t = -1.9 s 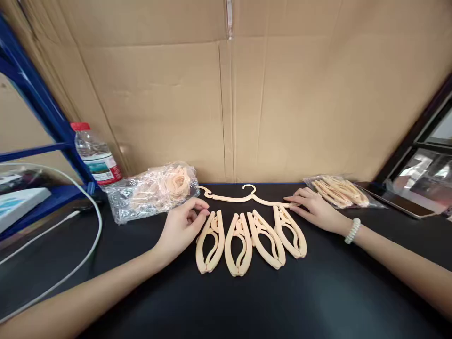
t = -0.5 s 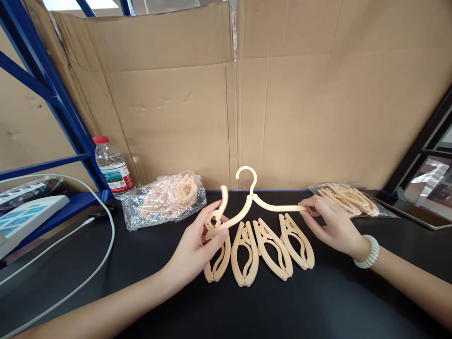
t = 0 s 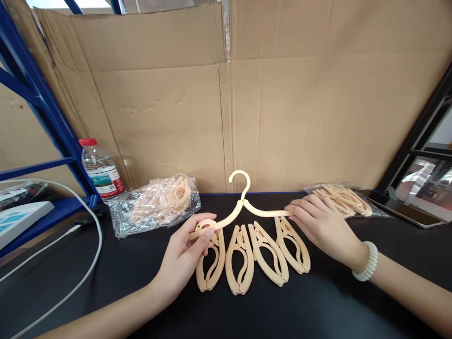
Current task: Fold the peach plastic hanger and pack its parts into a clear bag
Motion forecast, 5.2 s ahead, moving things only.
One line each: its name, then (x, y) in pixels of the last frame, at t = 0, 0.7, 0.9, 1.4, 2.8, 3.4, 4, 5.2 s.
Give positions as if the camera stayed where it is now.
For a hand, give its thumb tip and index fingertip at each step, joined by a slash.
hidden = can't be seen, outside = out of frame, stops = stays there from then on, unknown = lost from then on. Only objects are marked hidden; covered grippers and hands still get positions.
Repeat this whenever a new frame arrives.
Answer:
peach folding hanger: (243, 203) (243, 206) (241, 202) (248, 220) (249, 266) (253, 269) (249, 276) (183, 255)
left hand: (214, 226)/(215, 218) (214, 229)/(216, 223) (213, 228)/(216, 223) (209, 227)/(203, 216) (239, 255)/(240, 254) (244, 262)/(246, 257) (237, 252)/(237, 253) (192, 227)/(198, 218)
right hand: (294, 214)/(287, 213) (305, 218)/(283, 210) (297, 219)/(284, 213) (296, 210)/(287, 203) (278, 294)/(250, 262) (278, 304)/(252, 266) (283, 297)/(258, 253) (287, 251)/(276, 214)

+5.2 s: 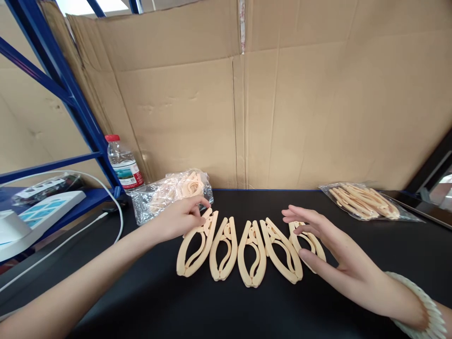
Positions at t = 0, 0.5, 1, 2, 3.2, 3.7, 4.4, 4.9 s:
peach folding hanger: (197, 245) (199, 252) (195, 240) (227, 199) stops
peach folding hanger: (224, 250) (224, 250) (226, 243) (247, 199) stops
peach folding hanger: (252, 253) (252, 253) (252, 253) (266, 201) stops
peach folding hanger: (281, 250) (281, 250) (276, 247) (283, 199) stops
peach folding hanger: (307, 244) (307, 244) (302, 236) (306, 198) (302, 198) stops
clear plastic bag: (169, 195) (169, 195) (169, 195) (169, 195) (164, 199) (258, 263) (266, 279) (271, 283)
left hand: (206, 219)/(211, 211) (214, 233)/(214, 222) (246, 338)/(239, 251) (270, 223)/(257, 199) (194, 208)/(214, 196) (266, 335)/(280, 337) (251, 276)/(253, 227) (251, 305)/(265, 252)
right hand: (303, 247)/(292, 210) (304, 253)/(287, 219) (283, 326)/(259, 268) (278, 227)/(269, 205) (287, 227)/(279, 224) (292, 222)/(281, 218) (282, 234)/(270, 228) (280, 252)/(263, 229)

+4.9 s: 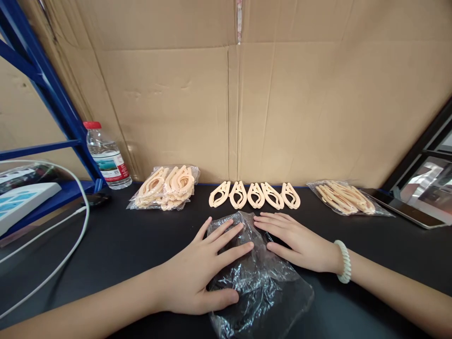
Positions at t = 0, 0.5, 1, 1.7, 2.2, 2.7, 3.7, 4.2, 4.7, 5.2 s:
peach folding hanger: (290, 196) (290, 196) (290, 196) (289, 195) (305, 208) (304, 206) (285, 297) (274, 295) (270, 285) (262, 242)
clear plastic bag: (258, 275) (250, 268) (260, 270) (262, 265) (262, 265) (259, 258) (262, 252) (261, 251) (262, 250) (254, 256)
left hand: (238, 297)/(253, 245) (224, 239)/(234, 213) (240, 281)/(258, 255) (237, 275)/(261, 280) (230, 274)/(258, 286) (232, 276)/(252, 282) (235, 280)/(258, 266) (234, 279)/(251, 259) (234, 278)/(249, 259) (231, 285)/(256, 258)
right hand: (267, 246)/(252, 223) (277, 237)/(265, 219) (278, 227)/(264, 204) (310, 202)/(278, 192) (313, 213)/(298, 196) (319, 211)/(312, 207) outside (299, 333)/outside (286, 318)/outside (281, 281)/(272, 282)

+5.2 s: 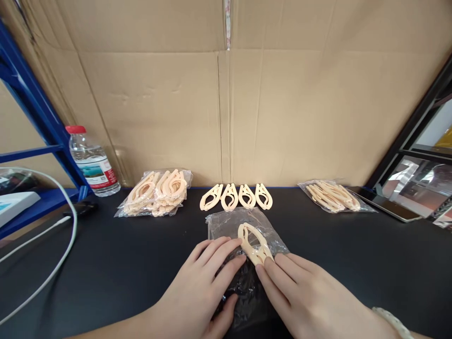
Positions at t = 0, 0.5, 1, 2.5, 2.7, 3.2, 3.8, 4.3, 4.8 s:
peach folding hanger: (263, 196) (263, 196) (263, 196) (263, 196) (263, 196) (263, 196) (263, 195) (284, 207) (284, 195)
peach folding hanger: (255, 245) (253, 234) (254, 233) (252, 230) (251, 227) (261, 226) (262, 231) stops
clear plastic bag: (247, 259) (247, 262) (245, 264) (247, 265) (247, 263) (251, 263) (261, 262) stops
left hand: (226, 290)/(249, 261) (228, 289)/(255, 261) (228, 292)/(255, 267) (232, 296)/(258, 266) (231, 295)/(256, 263) stops
right hand: (274, 282)/(266, 284) (263, 273)/(244, 252) (268, 266)/(242, 241) (258, 261)/(238, 245) (256, 258)/(243, 244) (265, 260)/(254, 254) (279, 208)/(263, 203) (300, 208)/(279, 199) (299, 194)/(289, 193)

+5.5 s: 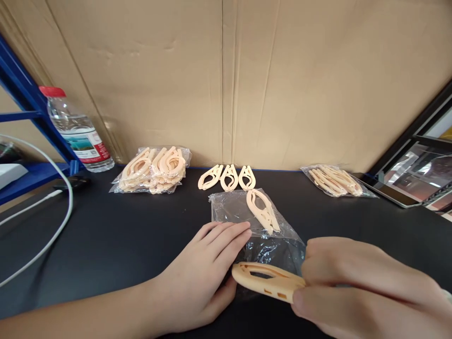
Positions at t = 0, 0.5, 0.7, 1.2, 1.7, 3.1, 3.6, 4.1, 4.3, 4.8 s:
peach folding hanger: (247, 178) (247, 178) (247, 178) (247, 178) (247, 178) (250, 178) (273, 180) (277, 183) (297, 240) (269, 234)
peach folding hanger: (270, 281) (256, 248) (253, 241) (239, 232) (233, 209) stops
clear plastic bag: (257, 240) (256, 238) (257, 238) (252, 237) (253, 237) (258, 250) (261, 245) (261, 245) (261, 248) (255, 243)
left hand: (229, 272)/(259, 238) (230, 270)/(259, 233) (230, 269)/(258, 232) (228, 273)/(257, 236) (231, 274)/(257, 237) (228, 278)/(255, 253) (229, 271)/(257, 248) (230, 267)/(258, 245) (231, 270)/(256, 244) (230, 267)/(259, 229)

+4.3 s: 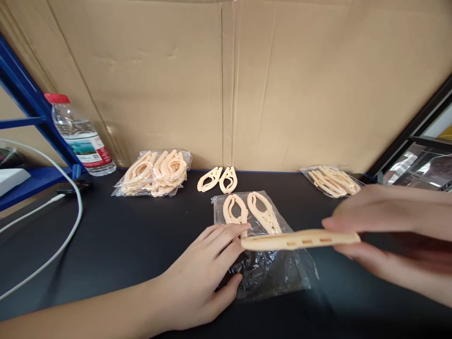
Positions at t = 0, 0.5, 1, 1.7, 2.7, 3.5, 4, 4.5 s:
peach folding hanger: (228, 180) (228, 180) (228, 180) (228, 180) (233, 181) (283, 290) (233, 217) (230, 215)
peach folding hanger: (297, 240) (269, 235) (263, 211) (263, 216) stops
clear plastic bag: (262, 249) (256, 244) (254, 247) (263, 248) (262, 246) (259, 245) (250, 234) (246, 243)
left hand: (232, 271)/(257, 245) (232, 268)/(260, 230) (233, 274)/(261, 237) (233, 279)/(262, 248) (231, 281)/(262, 252) (231, 277)/(262, 239) stops
right hand: (335, 234)/(320, 229) (295, 279)/(283, 288) (272, 248)/(255, 235) (281, 195)/(279, 205) (245, 177)/(237, 176) (337, 313)/(301, 310) (243, 273)/(241, 273) (256, 246)/(250, 254)

